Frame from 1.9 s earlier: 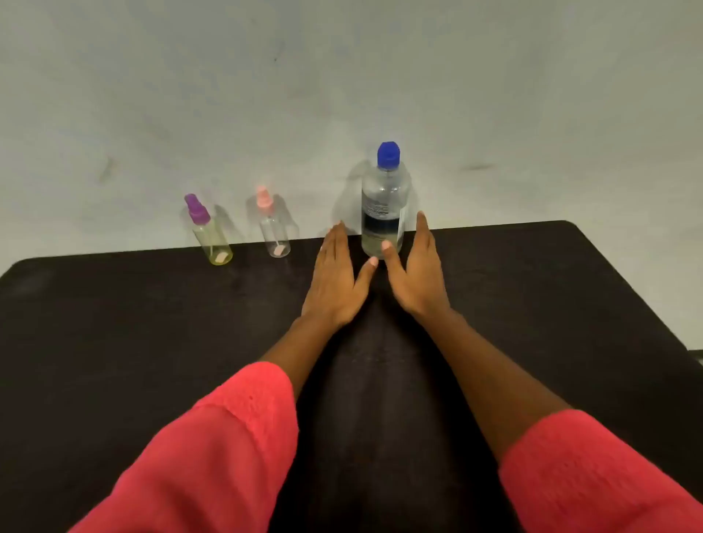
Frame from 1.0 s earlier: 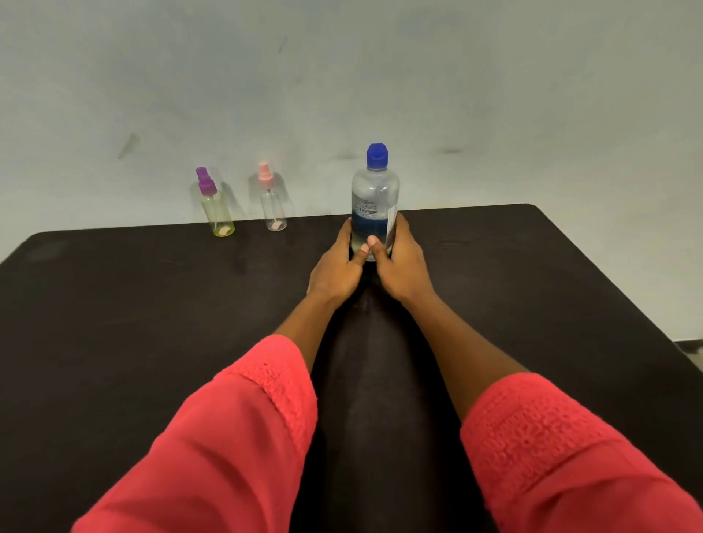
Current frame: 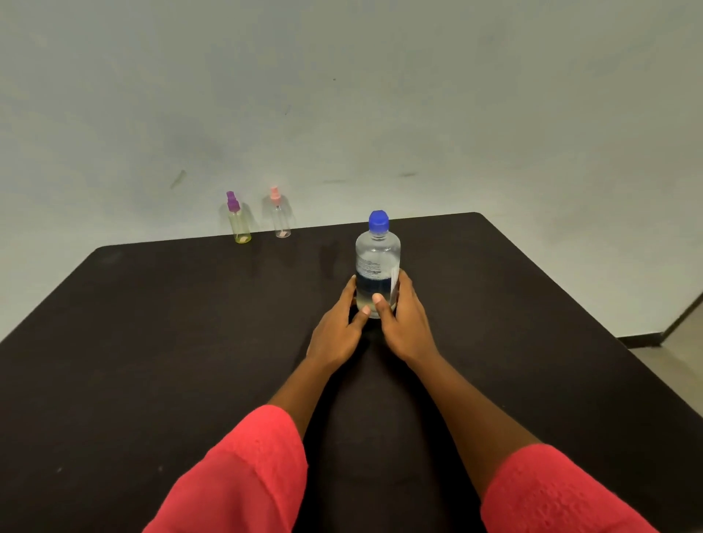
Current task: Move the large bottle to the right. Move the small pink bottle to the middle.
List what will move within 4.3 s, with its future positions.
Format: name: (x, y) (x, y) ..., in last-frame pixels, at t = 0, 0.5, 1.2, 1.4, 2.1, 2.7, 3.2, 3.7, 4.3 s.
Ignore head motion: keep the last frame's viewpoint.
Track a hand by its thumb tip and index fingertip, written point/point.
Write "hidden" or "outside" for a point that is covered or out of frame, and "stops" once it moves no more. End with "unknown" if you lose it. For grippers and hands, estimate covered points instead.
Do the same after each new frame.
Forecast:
large clear bottle with dark label: (378, 271) (388, 307) (418, 331) (419, 325) (412, 302) (437, 291) (436, 298) stops
blue bottle cap: (378, 222) (391, 251) (424, 273) (424, 268) (419, 248) (445, 242) stops
left hand: (368, 306)/(357, 271) (374, 348)/(364, 304) (383, 383)/(385, 330) (384, 382)/(387, 327) (388, 374)/(386, 326) (390, 374)/(383, 323) (309, 301)/(271, 279) (293, 266)/(261, 251) (283, 226)/(266, 221)
right hand: (375, 293)/(388, 264) (387, 332)/(396, 295) (404, 373)/(423, 319) (400, 361)/(427, 313) (395, 335)/(426, 294) (413, 323)/(461, 296) (348, 340)/(363, 300) (318, 270)/(329, 252) (285, 228)/(296, 216)

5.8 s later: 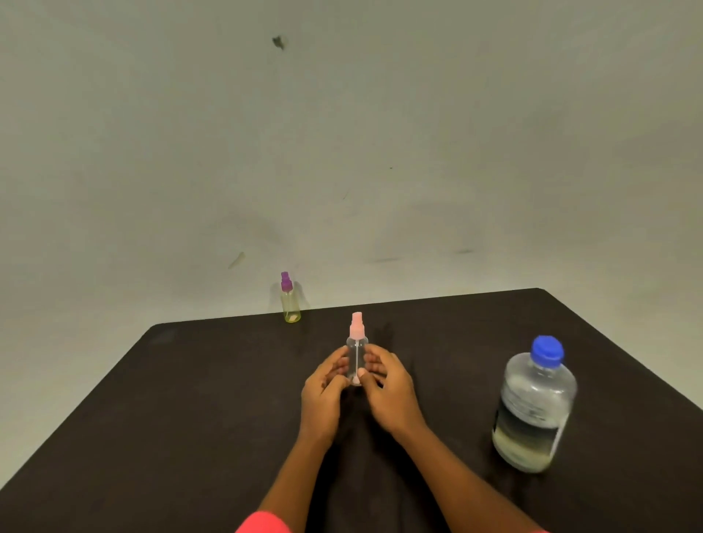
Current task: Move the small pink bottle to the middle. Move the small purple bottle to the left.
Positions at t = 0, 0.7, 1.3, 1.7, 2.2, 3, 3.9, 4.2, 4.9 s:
small clear spray bottle with pink top: (357, 357) (391, 423) (418, 432) stops
pink spray cap: (357, 326) (392, 391) (420, 401) (413, 405) stops
left hand: (342, 379)/(348, 350) (372, 475)/(377, 419) (394, 494)/(395, 430) (390, 486)/(399, 440) (372, 472)/(379, 433) (272, 390)/(242, 369) (280, 326)/(266, 313) (280, 318)/(273, 304) (286, 309)/(287, 300)
right hand: (361, 372)/(361, 345) (382, 444)/(394, 402) (406, 448)/(421, 418) (404, 455)/(417, 428) (411, 461)/(432, 412) (298, 422)/(318, 375) (289, 337)/(307, 308) (291, 326)/(301, 303) (287, 317)/(298, 301)

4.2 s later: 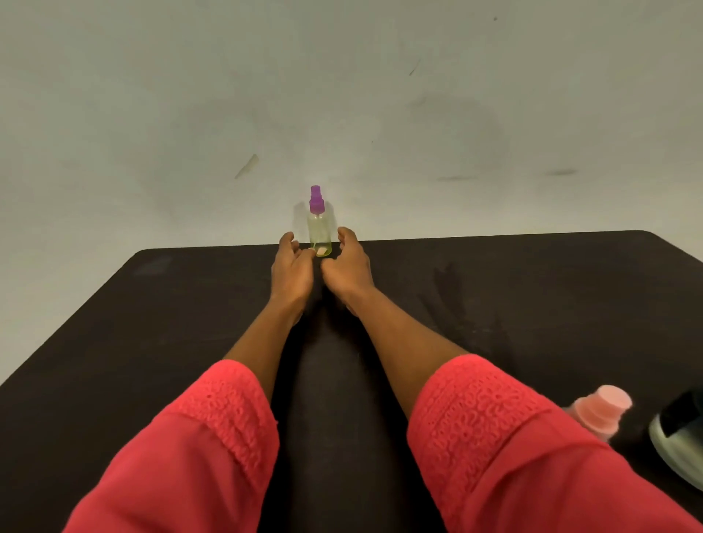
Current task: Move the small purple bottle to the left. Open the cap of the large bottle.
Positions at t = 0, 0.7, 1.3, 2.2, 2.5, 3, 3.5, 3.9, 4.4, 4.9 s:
large clear bottle with dark label: (682, 437) (682, 437) (682, 437) (682, 437) (682, 437) (682, 437) (682, 437) (682, 437) (682, 437) outside
small yellowish spray bottle with purple top: (320, 227) (321, 229) (338, 245) (346, 324) (358, 363) (393, 448) (404, 465) (414, 476) stops
left hand: (308, 251)/(298, 232) (318, 239)/(317, 226) (330, 261)/(334, 244) (337, 355)/(341, 320) (344, 394)/(352, 355) (377, 482)/(389, 444) (375, 503)/(396, 467) (304, 479)/(288, 428) outside outside
right hand: (324, 262)/(336, 233) (318, 249)/(331, 229) (338, 263)/(341, 251) (353, 349)/(351, 322) (362, 390)/(359, 358) (393, 472)/(396, 431) (405, 498)/(414, 443) outside/(650, 502) outside outside

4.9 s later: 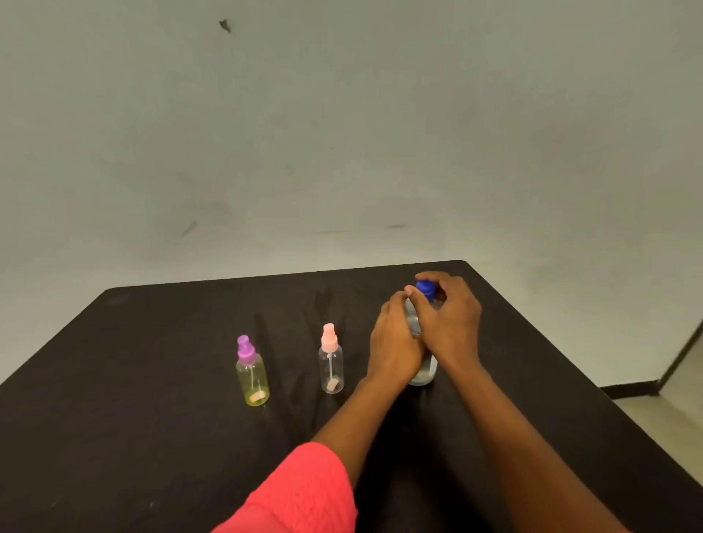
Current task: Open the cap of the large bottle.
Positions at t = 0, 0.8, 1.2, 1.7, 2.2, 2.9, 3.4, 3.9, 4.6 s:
left hand: (428, 325)/(410, 290) (439, 302)/(428, 302) (443, 316)/(426, 309) (438, 308)/(429, 302) (444, 318)/(428, 307) (441, 317)/(426, 313) (445, 315)/(429, 305) (424, 342)/(416, 302) (438, 310)/(431, 309)

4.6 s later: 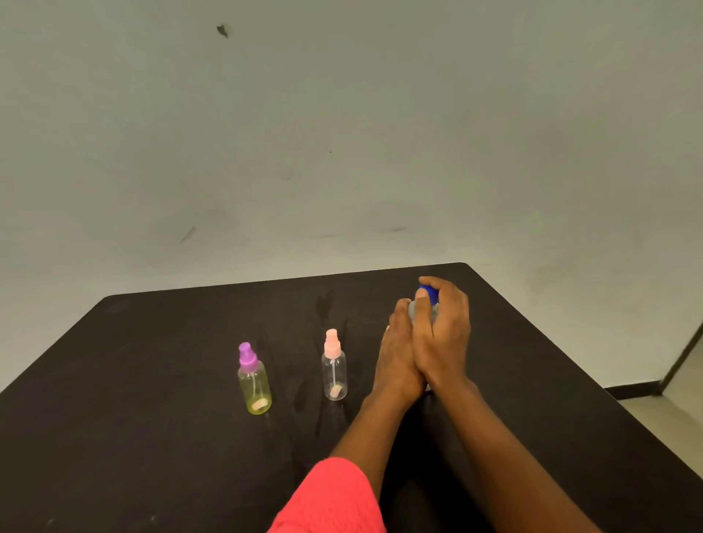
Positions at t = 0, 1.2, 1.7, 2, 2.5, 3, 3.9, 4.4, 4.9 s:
blue bottle cap: (429, 293) (429, 299) (430, 295) (430, 296) (432, 290) (478, 282) (477, 365) stops
right hand: (424, 292)/(419, 280) (416, 294)/(415, 282) (412, 290)/(428, 278) (414, 296)/(425, 272) (416, 284)/(438, 263) (463, 274)/(485, 269) (455, 366)/(486, 351) (455, 365)/(488, 351) (475, 359)/(497, 344)

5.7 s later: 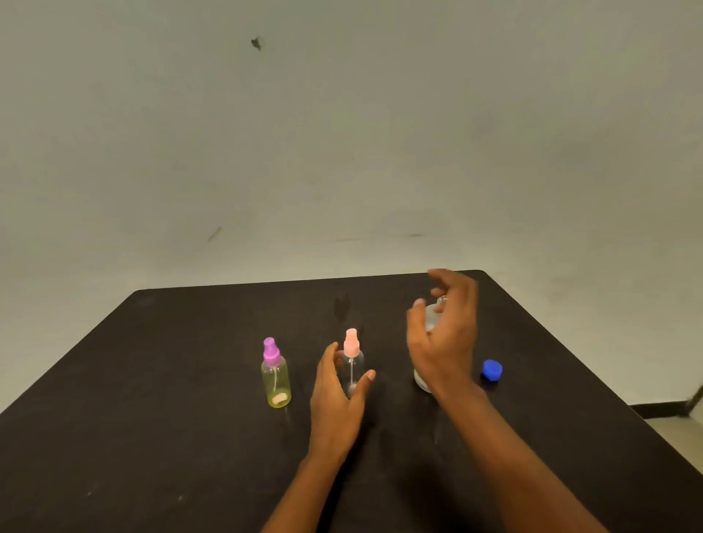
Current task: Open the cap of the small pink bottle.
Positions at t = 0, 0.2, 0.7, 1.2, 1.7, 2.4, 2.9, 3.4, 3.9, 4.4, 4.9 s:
left hand: (373, 374)/(340, 340) (368, 377)/(357, 345) (358, 377)/(360, 350) (355, 361)/(365, 349) (352, 356)/(370, 348) (350, 352)/(371, 346) (353, 351)/(373, 349) (361, 359)/(366, 343) (363, 359)/(372, 343) (358, 356)/(376, 347) (355, 355)/(375, 349)
right hand: (420, 300)/(431, 272) (357, 320)/(364, 295) (344, 343)/(353, 330) (352, 346)/(350, 325) (349, 346)/(353, 328) (345, 346)/(349, 325) (344, 342)/(350, 328) (354, 343)/(351, 326) (353, 345)/(356, 327) (351, 347)/(355, 326) (348, 347)/(353, 332)

